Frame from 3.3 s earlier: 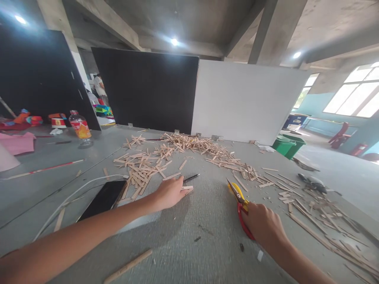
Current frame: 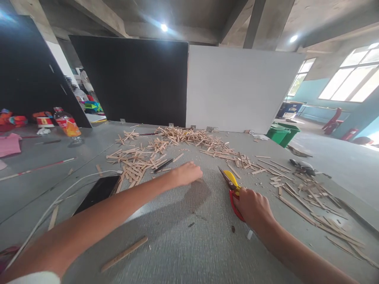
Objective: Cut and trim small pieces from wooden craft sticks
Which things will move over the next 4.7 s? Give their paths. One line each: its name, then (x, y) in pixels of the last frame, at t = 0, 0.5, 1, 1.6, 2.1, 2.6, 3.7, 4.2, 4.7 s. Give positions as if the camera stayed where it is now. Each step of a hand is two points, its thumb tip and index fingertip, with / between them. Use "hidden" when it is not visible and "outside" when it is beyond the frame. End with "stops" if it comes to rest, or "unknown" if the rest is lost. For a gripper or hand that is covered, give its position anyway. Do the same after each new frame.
red and yellow scissors: (233, 189) (233, 189) (233, 190) (233, 189) (232, 190) (233, 190) (256, 182) (262, 183) (261, 183)
yellow utility knife: (231, 177) (231, 177) (231, 177) (231, 177) (231, 177) (231, 177) (258, 175) (265, 176) (263, 178)
left hand: (202, 185)/(203, 179) (182, 204)/(182, 196) (156, 268)/(158, 270) (192, 210)/(193, 201) (198, 161)/(198, 156) (176, 172)/(177, 166) (211, 183)/(212, 177) (244, 199)/(244, 191) (211, 157)/(210, 152)
right hand: (235, 194)/(241, 200) (235, 195)/(241, 203) (235, 197)/(241, 202) (235, 195)/(240, 201) (236, 195)/(240, 201) (236, 196)/(242, 203) (254, 190)/(263, 197) (262, 195)/(269, 196) (262, 194)/(267, 194)

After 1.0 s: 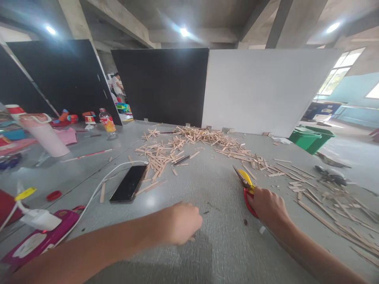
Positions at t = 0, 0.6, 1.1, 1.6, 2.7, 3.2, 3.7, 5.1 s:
red and yellow scissors: (247, 187) (246, 186) (246, 187) (247, 187) (271, 182) (278, 184) stops
yellow utility knife: (245, 177) (245, 177) (245, 177) (245, 177) (274, 176) (282, 178) stops
left hand: (177, 237)/(179, 237) (207, 200)/(208, 192) (213, 158)/(213, 153) (192, 165)/(194, 161) (225, 178)/(226, 173) (258, 196)/(258, 189) (226, 155)/(225, 150) (199, 166)/(199, 161)
right hand: (248, 193)/(254, 200) (248, 191)/(253, 199) (249, 192)/(253, 198) (250, 193)/(255, 200) (269, 190)/(278, 197) (278, 195)/(284, 197) (277, 194)/(283, 195) (274, 192)/(284, 198)

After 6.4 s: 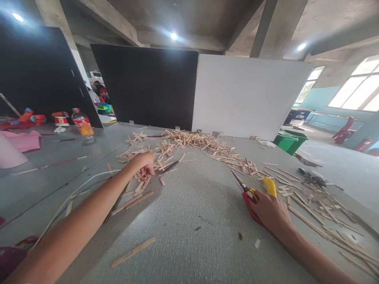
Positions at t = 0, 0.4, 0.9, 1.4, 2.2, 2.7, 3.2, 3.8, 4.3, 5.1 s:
black pen: (170, 166) (170, 166) (170, 166) (170, 166) (170, 166) (170, 166) (170, 166) (170, 166) (171, 163) (237, 198)
wooden craft stick: hidden hidden hidden hidden (150, 182) (160, 159) (153, 178) (196, 207) stops
right hand: (250, 196)/(255, 206) (249, 197)/(255, 206) (249, 196)/(255, 206) (249, 196)/(255, 206) (249, 196)/(255, 205) (248, 196)/(253, 205) (248, 196)/(254, 205) (248, 200)/(253, 206) (239, 201)/(240, 204) (223, 188)/(218, 195)

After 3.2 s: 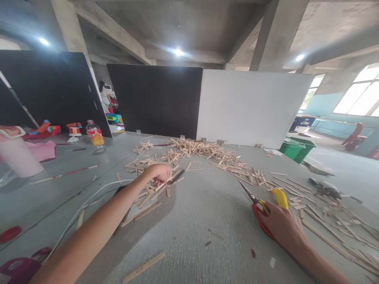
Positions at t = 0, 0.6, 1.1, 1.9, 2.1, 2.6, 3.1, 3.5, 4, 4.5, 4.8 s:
black pen: (176, 177) (176, 177) (178, 171) (247, 207) (247, 208) (249, 212) (245, 214) stops
wooden craft stick: (161, 186) (205, 217) (206, 218) (207, 216) (208, 214) (215, 218) (216, 224) (218, 226) stops
left hand: (173, 182)/(172, 180) (204, 206)/(202, 202) (180, 180)/(178, 174) (211, 232)/(217, 231) (207, 225)/(212, 221) (223, 246)/(220, 234) (221, 248)/(221, 239) (220, 249)/(221, 239) (218, 253)/(220, 238) stops
right hand: (259, 207)/(265, 217) (258, 210)/(264, 217) (249, 212)/(250, 215) (233, 198)/(228, 205) (227, 201)/(224, 207) (224, 211)/(233, 220) (219, 217)/(229, 225) (219, 216)/(231, 228) stops

